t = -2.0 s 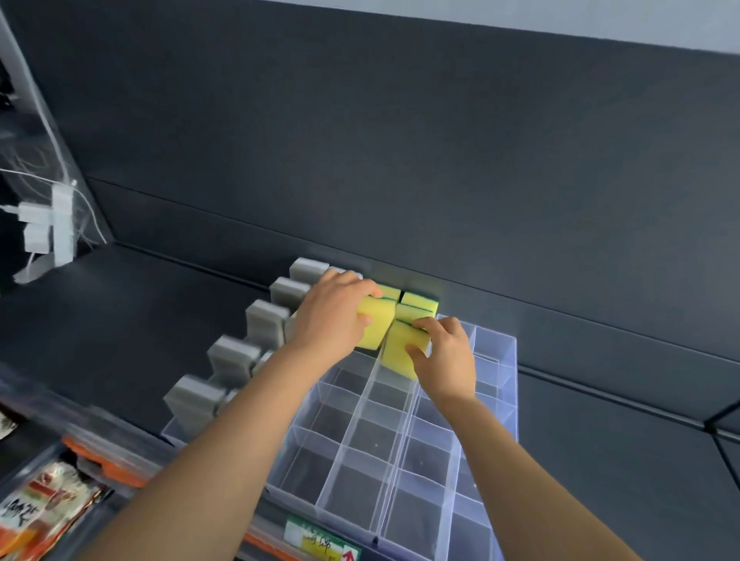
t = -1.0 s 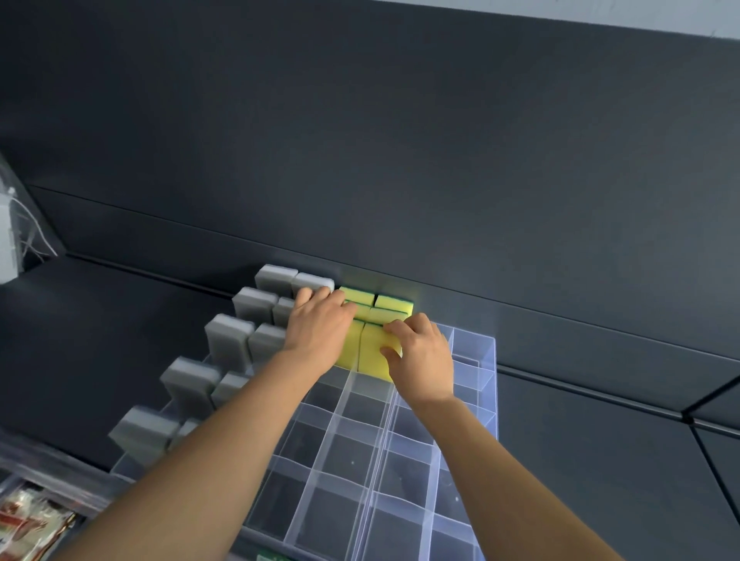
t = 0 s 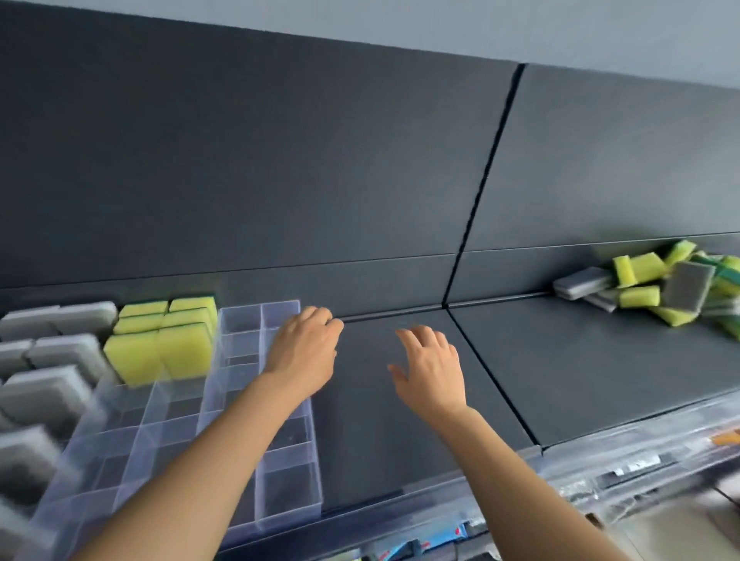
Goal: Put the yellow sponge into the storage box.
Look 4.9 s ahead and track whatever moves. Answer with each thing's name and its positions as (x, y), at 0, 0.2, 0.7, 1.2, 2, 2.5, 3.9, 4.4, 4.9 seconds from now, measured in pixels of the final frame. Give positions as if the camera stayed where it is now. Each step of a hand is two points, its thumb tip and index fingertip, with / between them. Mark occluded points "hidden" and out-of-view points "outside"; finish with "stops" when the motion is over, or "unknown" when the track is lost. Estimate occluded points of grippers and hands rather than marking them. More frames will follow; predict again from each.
yellow sponge with green pad: (624, 271) (624, 271) (624, 271) (624, 271) (624, 270) (609, 289) (402, 474) (259, 466) (134, 400)
yellow sponge with green pad: (639, 297) (639, 297) (639, 297) (639, 297) (648, 288) (648, 294) (437, 417) (297, 403) (189, 345)
left hand: (329, 358)/(331, 341) (404, 362)/(405, 347) (571, 370)/(568, 352) (641, 320)/(638, 302) (621, 269)/(622, 248) (608, 281)/(599, 272) (380, 443)/(386, 429) (247, 444)/(235, 426) (112, 385)/(104, 358)
right hand: (392, 370)/(400, 337) (475, 384)/(479, 354) (624, 402)/(629, 371) (668, 352)/(676, 327) (645, 292)/(640, 291) (658, 303)/(659, 289) (431, 394)/(424, 373) (290, 381)/(281, 352) (190, 332)/(189, 308)

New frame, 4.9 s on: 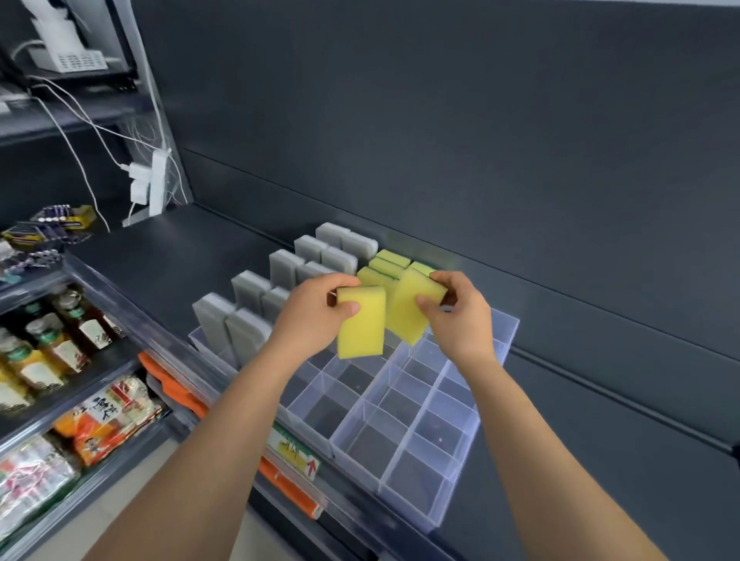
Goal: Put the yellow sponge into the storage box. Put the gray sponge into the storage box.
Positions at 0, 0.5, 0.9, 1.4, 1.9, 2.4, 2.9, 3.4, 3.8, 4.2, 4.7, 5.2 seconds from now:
yellow sponge with green pad: (361, 322) (356, 280) (362, 276) (368, 280) (374, 289) (370, 305) (376, 307) (363, 301) stops
yellow sponge with green pad: (414, 305) (400, 295) (399, 299) (396, 318) stops
left hand: (356, 303)/(361, 281) (350, 263)/(359, 243) (359, 260)/(368, 242) (361, 265)/(374, 250) (356, 268)/(375, 261) (343, 295)/(363, 291) (377, 289)/(383, 280) (441, 366)/(455, 341) (567, 494)/(591, 478) outside outside outside
right hand: (420, 296)/(430, 276) (409, 285)/(417, 268) (408, 292)/(414, 275) (404, 316)/(411, 299) (403, 313)/(410, 296) (401, 315)/(410, 295) (401, 318)/(420, 293) (507, 418)/(542, 395) outside outside outside unknown

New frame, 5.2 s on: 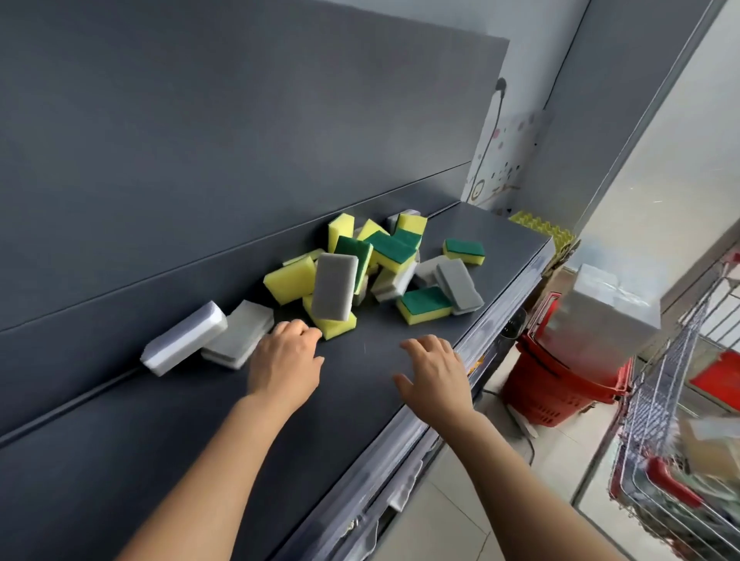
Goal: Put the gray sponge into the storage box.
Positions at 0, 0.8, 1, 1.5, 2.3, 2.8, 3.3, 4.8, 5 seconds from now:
gray sponge: (334, 287) (358, 276) (339, 286) (330, 300) (351, 310) (280, 402) outside hidden hidden
gray sponge: (459, 285) (459, 285) (459, 285) (465, 282) (433, 263) (335, 352) outside hidden hidden
yellow sponge with green pad: (423, 305) (405, 311) (389, 320) (384, 336) stops
left hand: (322, 350)/(318, 329) (365, 301)/(328, 275) (346, 312)/(309, 287) (351, 316)/(303, 300) (344, 310)/(324, 307) (265, 405)/(226, 382) outside unknown
right hand: (394, 372)/(402, 340) (405, 321)/(409, 290) (384, 331)/(395, 308) (436, 282)/(442, 273) (421, 261)/(449, 228) (315, 350)/(319, 302) outside unknown

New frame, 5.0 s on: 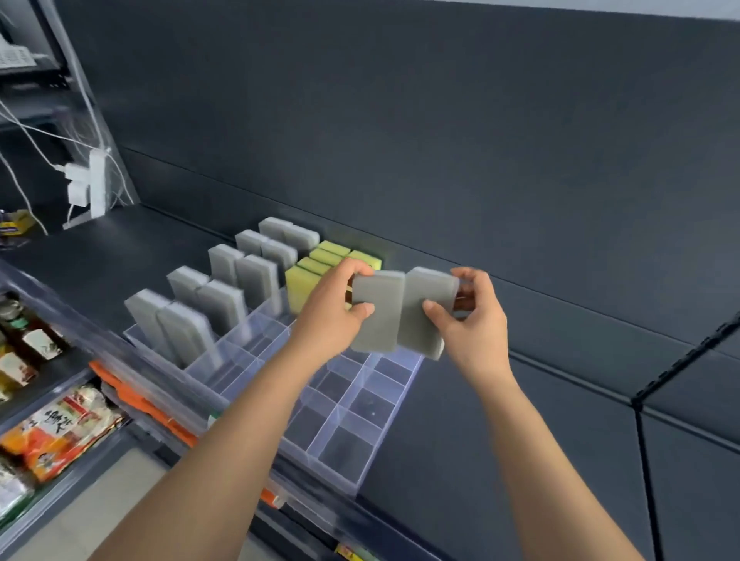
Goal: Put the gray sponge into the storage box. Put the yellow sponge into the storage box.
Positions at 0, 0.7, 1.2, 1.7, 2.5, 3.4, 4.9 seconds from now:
gray sponge: (377, 311) (402, 272) (401, 287) (401, 287) (393, 283) stops
gray sponge: (425, 312) (434, 281) (427, 294) stops
left hand: (370, 305)/(373, 276) (386, 264)/(397, 250) (374, 284)/(389, 271) (373, 285)/(388, 278) (483, 386)/(497, 369) outside outside
right hand: (427, 302)/(449, 275) (447, 287)/(458, 266) (441, 301)/(447, 280) (435, 304)/(436, 292) (531, 450)/(562, 421) outside outside

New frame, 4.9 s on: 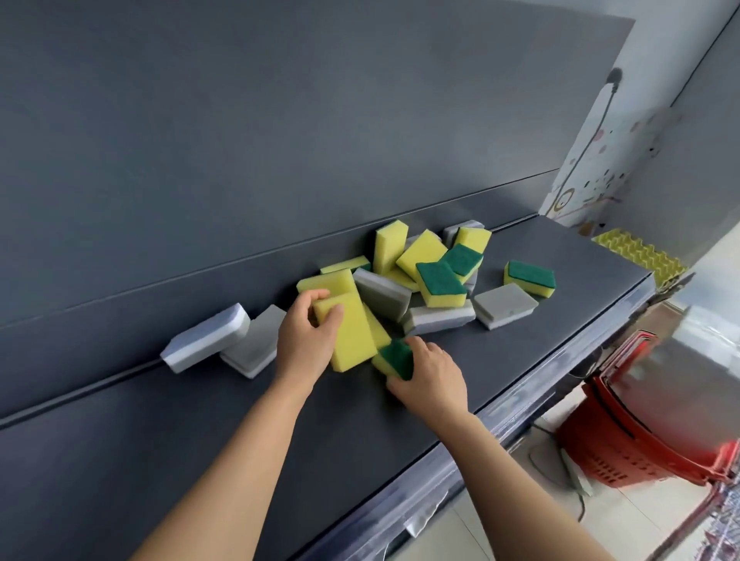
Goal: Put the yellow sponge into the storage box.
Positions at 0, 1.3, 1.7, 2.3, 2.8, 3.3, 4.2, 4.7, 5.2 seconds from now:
yellow sponge with green pad: (347, 331) outside hidden hidden hidden hidden hidden hidden hidden
yellow sponge with green pad: (395, 360) outside hidden hidden hidden hidden hidden hidden hidden
left hand: (337, 303)/(331, 291) outside unknown
right hand: (389, 369)/(404, 338) outside unknown

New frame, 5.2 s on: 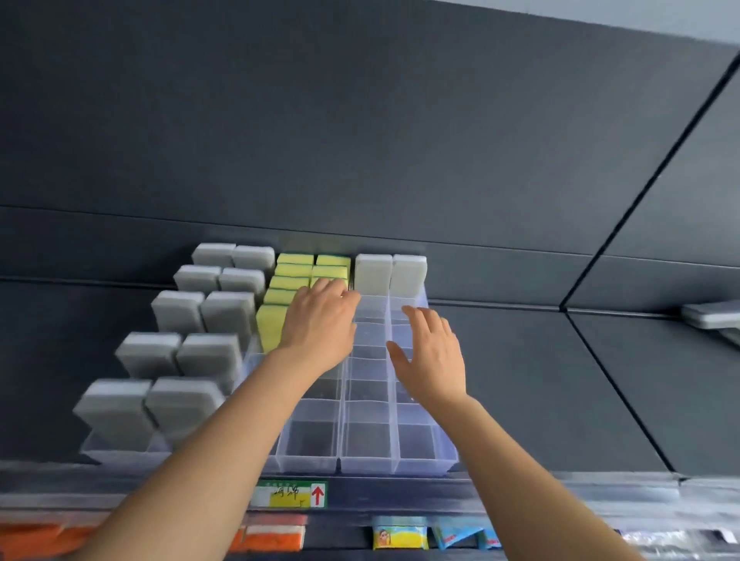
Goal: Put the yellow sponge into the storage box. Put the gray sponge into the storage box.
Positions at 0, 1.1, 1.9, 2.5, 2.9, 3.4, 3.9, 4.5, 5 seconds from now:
gray sponge: (712, 313) (712, 313) (712, 313) (711, 312) outside outside outside (628, 450) (513, 431)
gray sponge: (731, 337) (731, 337) (731, 337) (731, 337) outside outside outside (641, 399) (541, 380)
left hand: (352, 315)/(354, 297) (725, 434)/(727, 414) outside outside outside outside outside (654, 416)/(642, 402) (540, 410)/(511, 384)
right hand: (390, 340)/(405, 308) outside outside outside outside outside outside (688, 399)/(690, 355) (571, 380)/(576, 337)

